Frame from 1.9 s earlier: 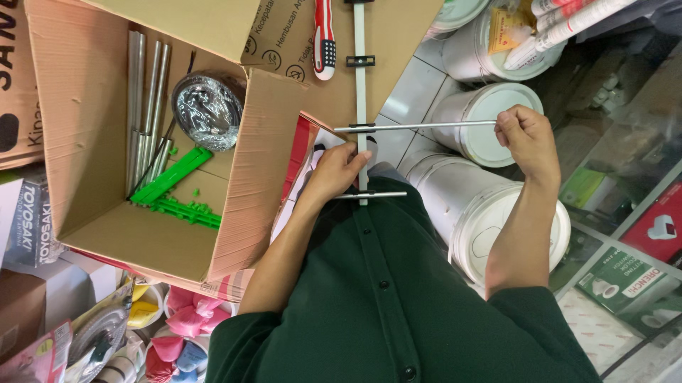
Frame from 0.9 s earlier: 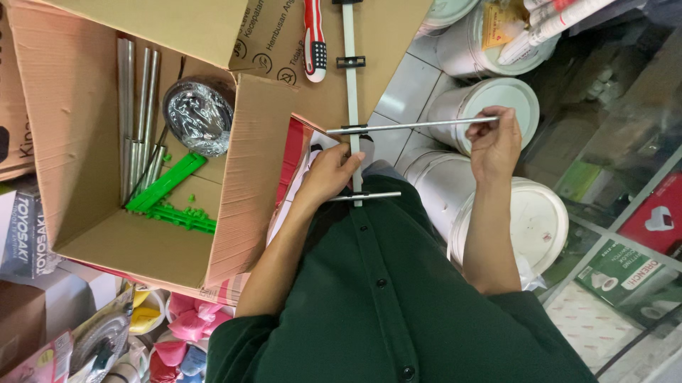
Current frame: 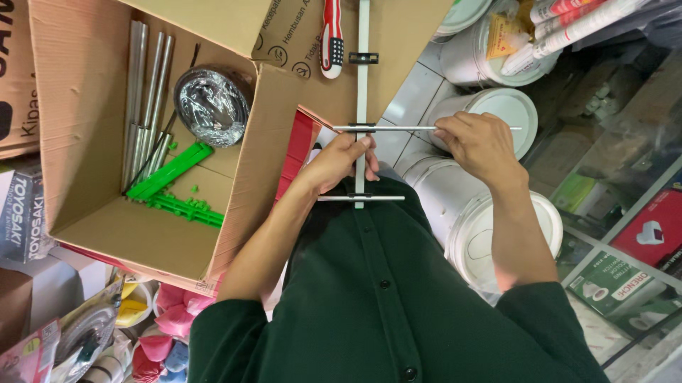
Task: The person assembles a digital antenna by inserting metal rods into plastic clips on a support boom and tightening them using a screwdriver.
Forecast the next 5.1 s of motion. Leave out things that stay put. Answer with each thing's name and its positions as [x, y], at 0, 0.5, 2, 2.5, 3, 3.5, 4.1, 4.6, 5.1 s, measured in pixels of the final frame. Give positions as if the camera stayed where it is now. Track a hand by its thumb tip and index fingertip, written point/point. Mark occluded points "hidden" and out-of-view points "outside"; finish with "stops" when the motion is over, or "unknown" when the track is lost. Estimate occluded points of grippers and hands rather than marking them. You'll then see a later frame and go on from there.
long thin silver metal rod: [427, 128] [430, 126] [418, 130] [422, 129] [417, 132] [413, 131] [416, 129] [426, 125] [428, 124]
left hand: [368, 139]/[375, 150] [372, 141]/[378, 149] [352, 128]/[368, 144] [343, 124]/[369, 141] [352, 119]/[366, 144] [353, 119]/[367, 144] [357, 119]/[371, 142] [366, 134]/[378, 140] [374, 133]/[374, 156]
right hand: [435, 134]/[441, 127] [404, 137]/[405, 124] [373, 120]/[381, 132] [376, 120]/[383, 130] [374, 119]/[376, 137] [376, 119]/[384, 136] [385, 125]/[385, 126] [398, 132]/[399, 123] [393, 130]/[397, 125]

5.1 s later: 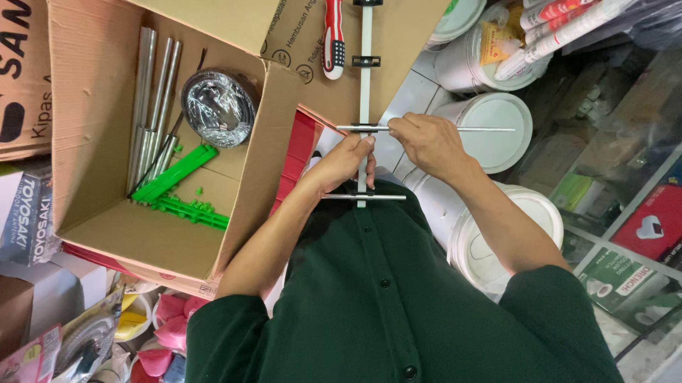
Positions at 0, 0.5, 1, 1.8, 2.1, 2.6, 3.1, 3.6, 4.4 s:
right hand: [392, 135]/[395, 130] [388, 133]/[390, 128] [402, 134]/[406, 126] [400, 129]/[402, 126] [400, 132]/[409, 126] [400, 132]/[403, 125] [407, 132]/[408, 126] [401, 122]/[401, 118] [399, 129]/[399, 131]

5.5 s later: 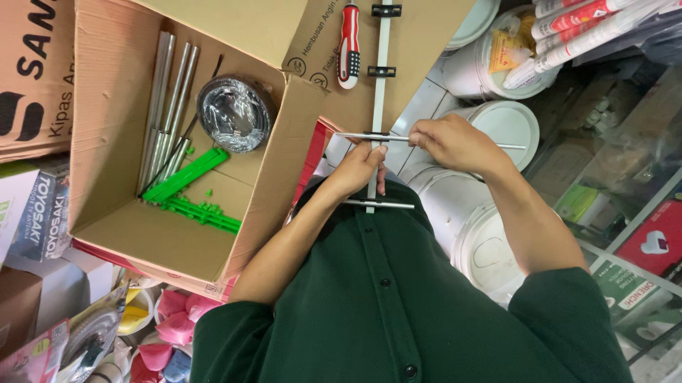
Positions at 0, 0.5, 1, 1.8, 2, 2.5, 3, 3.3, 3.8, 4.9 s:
long thin silver metal rod: [430, 140] [429, 138] [426, 139] [422, 136] [422, 138] [418, 138] [416, 137] [417, 138] [412, 137] [411, 139]
right hand: [413, 138]/[412, 141] [418, 144]/[423, 137] [413, 137]/[414, 138] [416, 139]/[418, 135] [415, 138]/[415, 137] [412, 135]/[411, 141] [411, 144]/[415, 137] [409, 143]/[414, 139] [425, 141]/[423, 133] [417, 147]/[421, 131]

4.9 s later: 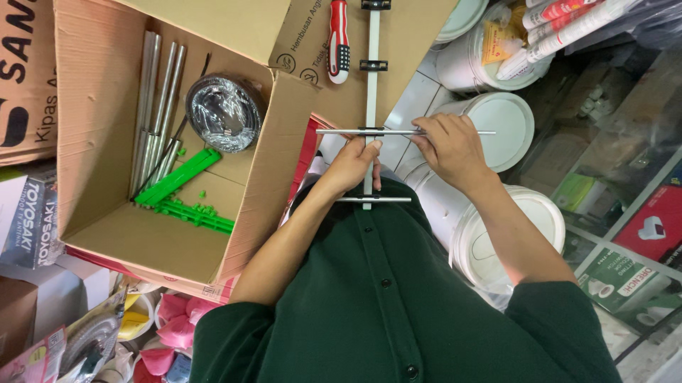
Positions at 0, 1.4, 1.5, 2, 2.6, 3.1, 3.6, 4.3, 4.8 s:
left hand: [380, 143]/[381, 149] [380, 142]/[379, 153] [381, 142]/[378, 154] [381, 143]/[378, 155] [386, 147]/[387, 156] [386, 147]/[392, 158] [387, 153]/[391, 166] stops
right hand: [412, 140]/[416, 123] [406, 136]/[412, 133] [405, 134]/[411, 133] [403, 130]/[405, 136] [483, 121]/[479, 109] [481, 128]/[479, 122] [482, 126]/[479, 135] [470, 141]/[473, 133] [471, 134]/[468, 142]

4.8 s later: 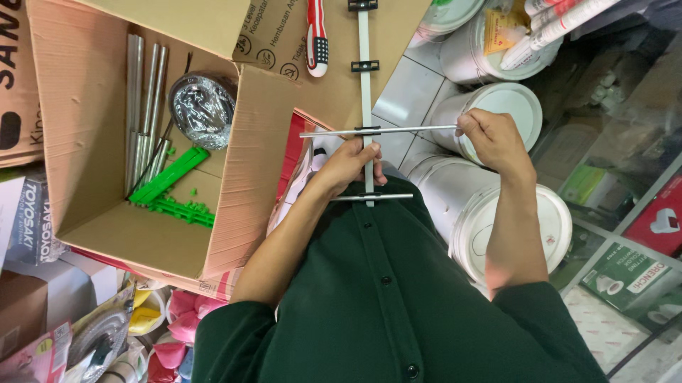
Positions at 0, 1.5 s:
right hand: [462, 120]/[460, 128] [457, 135]/[458, 124]

